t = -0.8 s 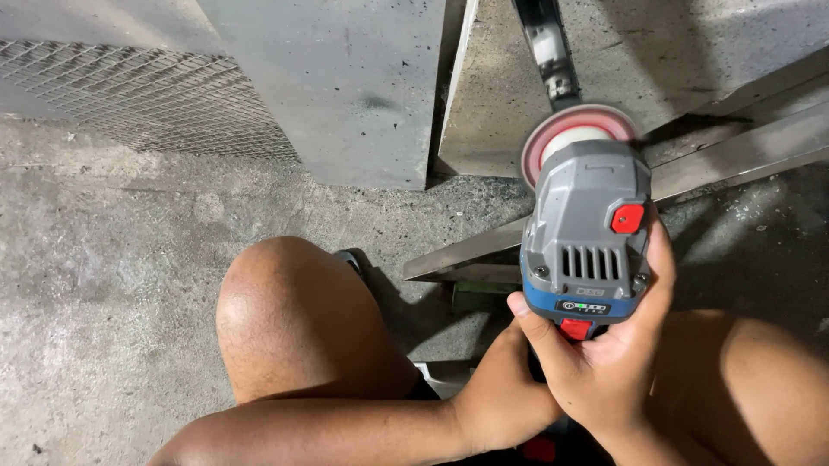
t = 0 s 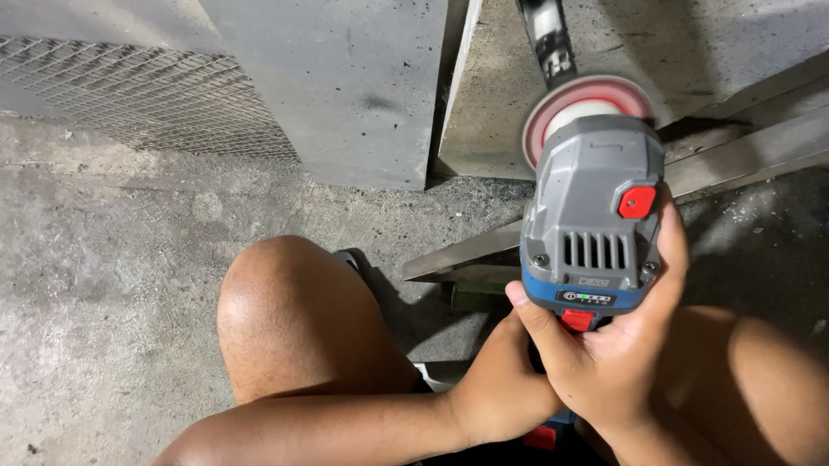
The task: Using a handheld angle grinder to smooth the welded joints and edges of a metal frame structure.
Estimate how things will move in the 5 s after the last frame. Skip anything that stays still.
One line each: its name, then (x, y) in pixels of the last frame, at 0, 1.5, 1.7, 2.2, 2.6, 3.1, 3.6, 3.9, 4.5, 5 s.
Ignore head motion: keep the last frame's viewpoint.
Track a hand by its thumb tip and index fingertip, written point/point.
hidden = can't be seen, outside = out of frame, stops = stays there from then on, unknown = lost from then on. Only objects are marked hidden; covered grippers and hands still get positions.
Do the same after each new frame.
gray and blue angle grinder: (592, 234) (574, 242) (569, 238) (560, 232) (563, 239) (569, 249) (572, 241) (568, 234) (572, 248) (581, 255)
left hand: (573, 381)/(579, 313) (572, 377)/(583, 314) (571, 376)/(582, 313) (567, 376)/(579, 314) (567, 382)/(580, 319) (571, 386)/(582, 323) (573, 387)/(584, 317) (573, 385)/(583, 317) (572, 387)/(582, 321) (574, 393)/(572, 328)
right hand: (522, 296)/(655, 207) (511, 302)/(634, 210) (508, 299)/(634, 206) (503, 295)/(629, 201) (508, 301)/(624, 212) (514, 309)/(627, 223) (511, 306)/(639, 212) (506, 300)/(637, 203) (515, 309)/(631, 222) (523, 314)/(635, 229)

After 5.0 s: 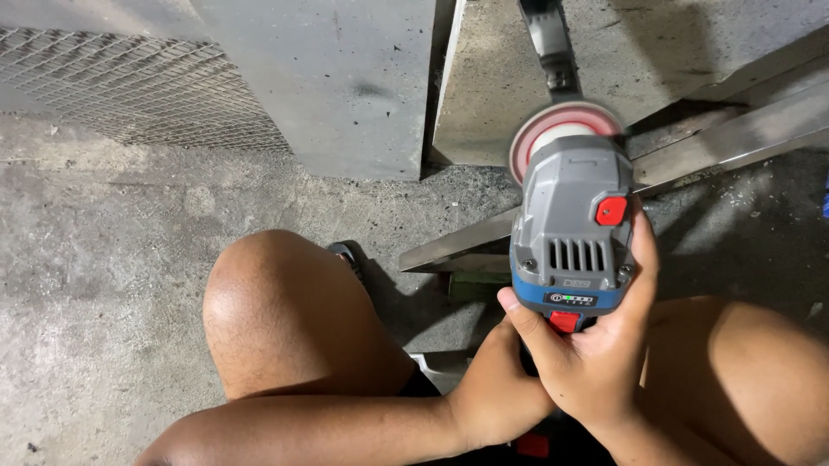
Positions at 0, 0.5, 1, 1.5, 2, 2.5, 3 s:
gray and blue angle grinder: (573, 241) (580, 239) (578, 227) (566, 217) (572, 228) stops
left hand: (567, 380)/(565, 316) (564, 382)/(565, 306) (563, 375)/(564, 300) (562, 367)/(566, 294) (564, 372)/(568, 303) (567, 370)/(568, 303) (568, 372)/(579, 301)
right hand: (514, 301)/(626, 212) (515, 299)/(635, 212) (509, 291)/(640, 199) (501, 282)/(632, 184) (512, 291)/(631, 199) (512, 287)/(636, 194) (510, 288)/(635, 192)

